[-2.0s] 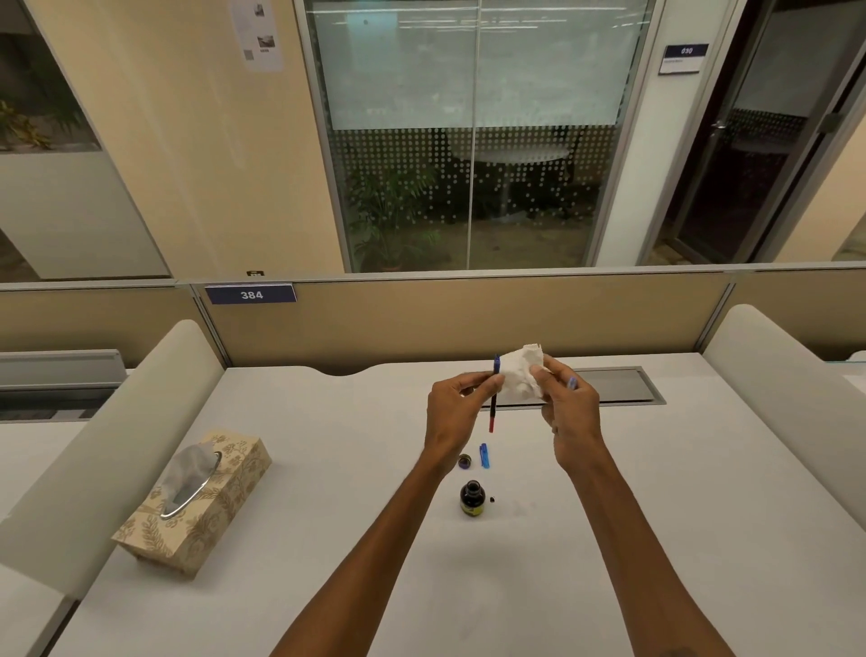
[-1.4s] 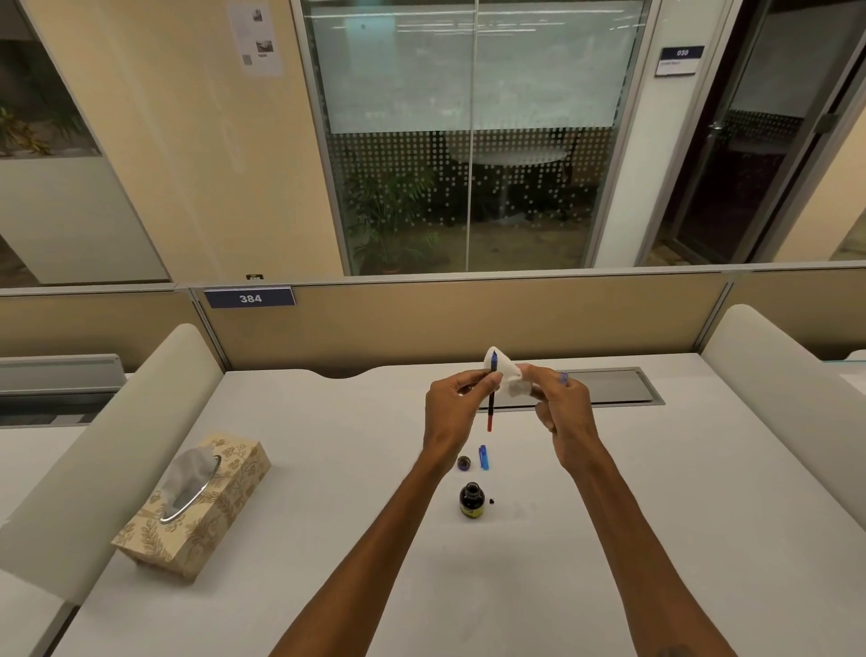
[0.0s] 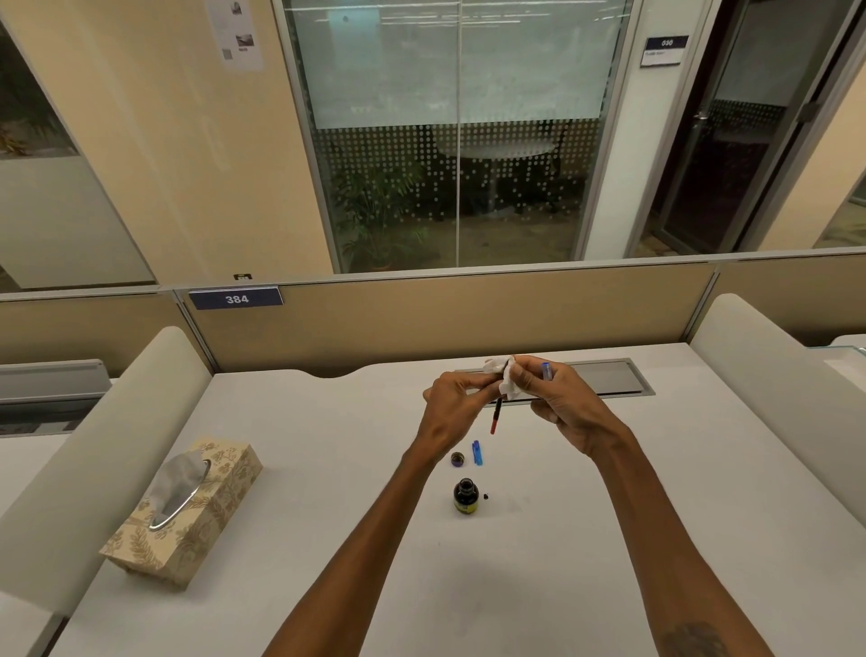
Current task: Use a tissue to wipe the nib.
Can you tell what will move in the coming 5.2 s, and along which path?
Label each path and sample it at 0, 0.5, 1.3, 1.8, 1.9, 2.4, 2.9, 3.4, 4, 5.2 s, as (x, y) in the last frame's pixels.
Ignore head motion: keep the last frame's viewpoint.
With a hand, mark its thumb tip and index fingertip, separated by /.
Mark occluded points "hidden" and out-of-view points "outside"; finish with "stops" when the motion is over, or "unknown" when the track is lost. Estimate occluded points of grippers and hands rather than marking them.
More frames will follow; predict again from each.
crumpled white tissue: (505, 375) (504, 366) (509, 366) (509, 361) (506, 362) (515, 368) (528, 364) (521, 357) (478, 395) (456, 390)
blue pen nib section with ink cartridge: (502, 393) (506, 385) (508, 384) (509, 379) (505, 381) (500, 391) (507, 388) (500, 385) (495, 355) (462, 347)
silver-blue pen barrel: (547, 371) (550, 365) (550, 365) (552, 362) (548, 364) (558, 371) (579, 370) (574, 368) (529, 394) (525, 393)
left hand: (512, 377)/(512, 363) (512, 374)/(514, 365) (509, 372)/(507, 361) (519, 368)/(511, 362) (518, 367)/(509, 369) (511, 379)/(497, 386) (524, 376)/(510, 378) (510, 374)/(500, 371) (496, 345)/(502, 342) (451, 341)/(451, 334)
right hand: (510, 365)/(496, 367) (515, 359)/(504, 357) (513, 360)/(506, 356) (514, 355)/(507, 351) (511, 355)/(505, 353) (520, 356)/(520, 356) (538, 354)/(540, 353) (528, 357)/(529, 350) (480, 392)/(482, 397) (519, 380)/(509, 371)

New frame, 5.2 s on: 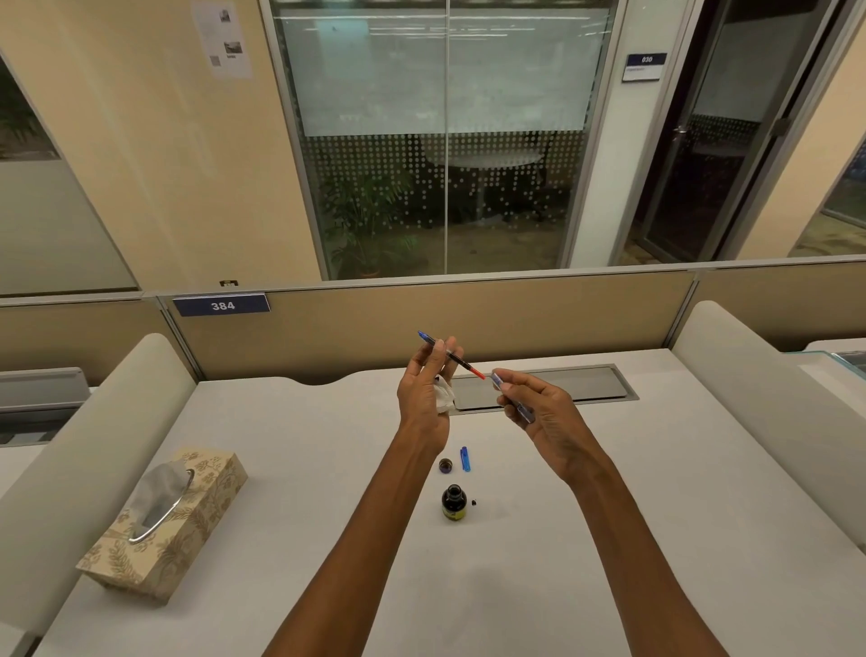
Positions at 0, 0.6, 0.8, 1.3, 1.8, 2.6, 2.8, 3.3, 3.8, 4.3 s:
crumpled white tissue: (444, 396) (450, 400) (448, 400) (450, 398) (460, 407) (445, 400) (448, 399) (445, 398) (446, 399) (451, 401)
silver-blue pen barrel: (511, 398) (503, 398) (496, 380) (485, 368) (500, 373) (478, 367) stops
left hand: (438, 347)/(439, 340) (445, 353)/(447, 346) (447, 353)/(447, 347) (447, 353)/(452, 350) (459, 359)/(465, 353) (440, 354)/(448, 347) (444, 353)/(452, 347) (442, 353)/(451, 345) (446, 354)/(454, 347) (454, 357)/(461, 349)
right hand: (505, 386)/(496, 377) (497, 388)/(489, 381) (506, 382)/(493, 369) (507, 381)/(502, 365) (527, 359)/(516, 370) (501, 365)/(494, 375) (502, 369)/(490, 383) (489, 376)/(487, 381) (479, 379)/(485, 377) (475, 376)/(483, 372)

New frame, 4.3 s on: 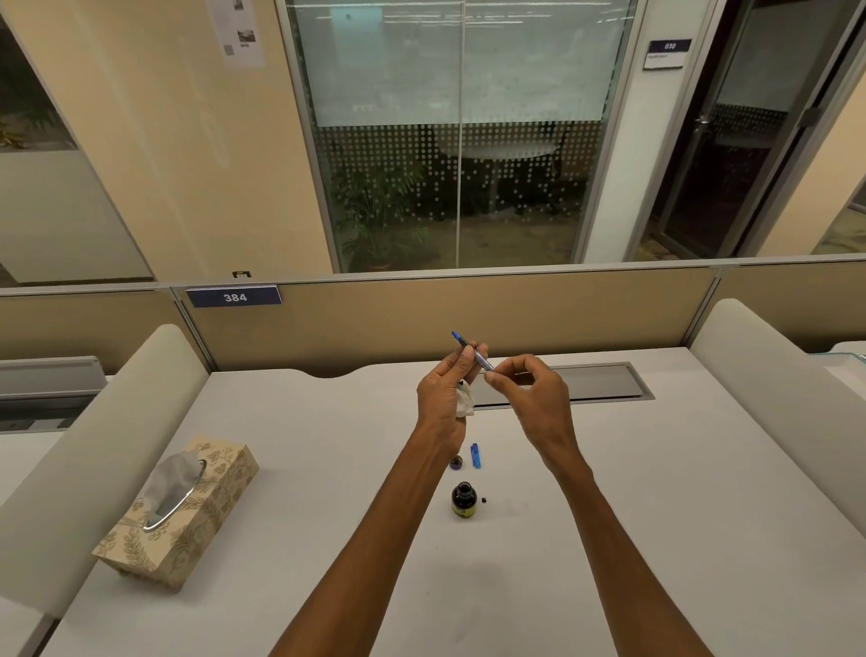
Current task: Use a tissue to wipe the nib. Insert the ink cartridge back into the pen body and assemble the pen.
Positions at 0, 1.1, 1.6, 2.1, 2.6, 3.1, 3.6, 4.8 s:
crumpled white tissue: (464, 400) (466, 398) (474, 405) (472, 428) (465, 436) (455, 445) (452, 452) (456, 410)
blue pen nib section with ink cartridge: (471, 350) (477, 355) (489, 360) (497, 389) (494, 475) (486, 507) (486, 515) (482, 516)
silver-blue pen barrel: (491, 371) (492, 385) (497, 393) (500, 420) (499, 502) (495, 536) (493, 544) (488, 544)
left hand: (468, 355)/(475, 346) (479, 355)/(485, 356) (491, 361)/(492, 361) (484, 387)/(483, 386) (474, 399)/(472, 393) (467, 405)/(464, 400) (464, 414)/(462, 410) (443, 370)/(453, 361)
right hand: (489, 374)/(497, 371) (483, 381)/(491, 376) (490, 383)/(499, 374) (496, 411)/(504, 413) (494, 497)/(497, 499) (490, 534)/(492, 534) (491, 542)/(494, 542) (457, 426)/(457, 393)

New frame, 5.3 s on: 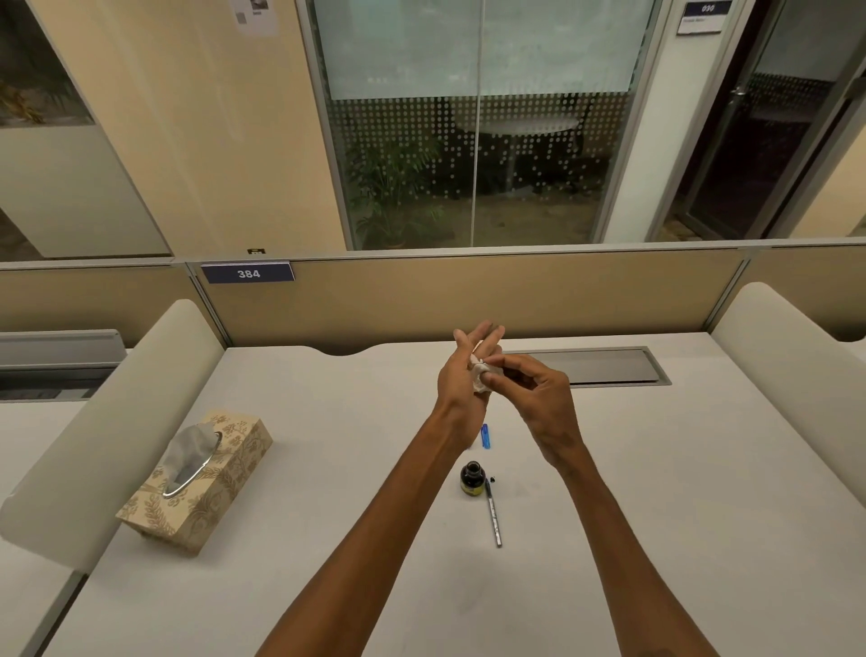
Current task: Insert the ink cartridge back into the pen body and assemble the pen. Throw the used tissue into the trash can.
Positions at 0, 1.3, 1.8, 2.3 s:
crumpled white tissue: (480, 375) (460, 400) (294, 505) outside
left hand: (462, 336)/(491, 330) (453, 396)/(430, 372) (275, 504)/(266, 479) outside
right hand: (489, 377)/(489, 359) (468, 398)/(449, 378) (287, 516)/(285, 503) outside

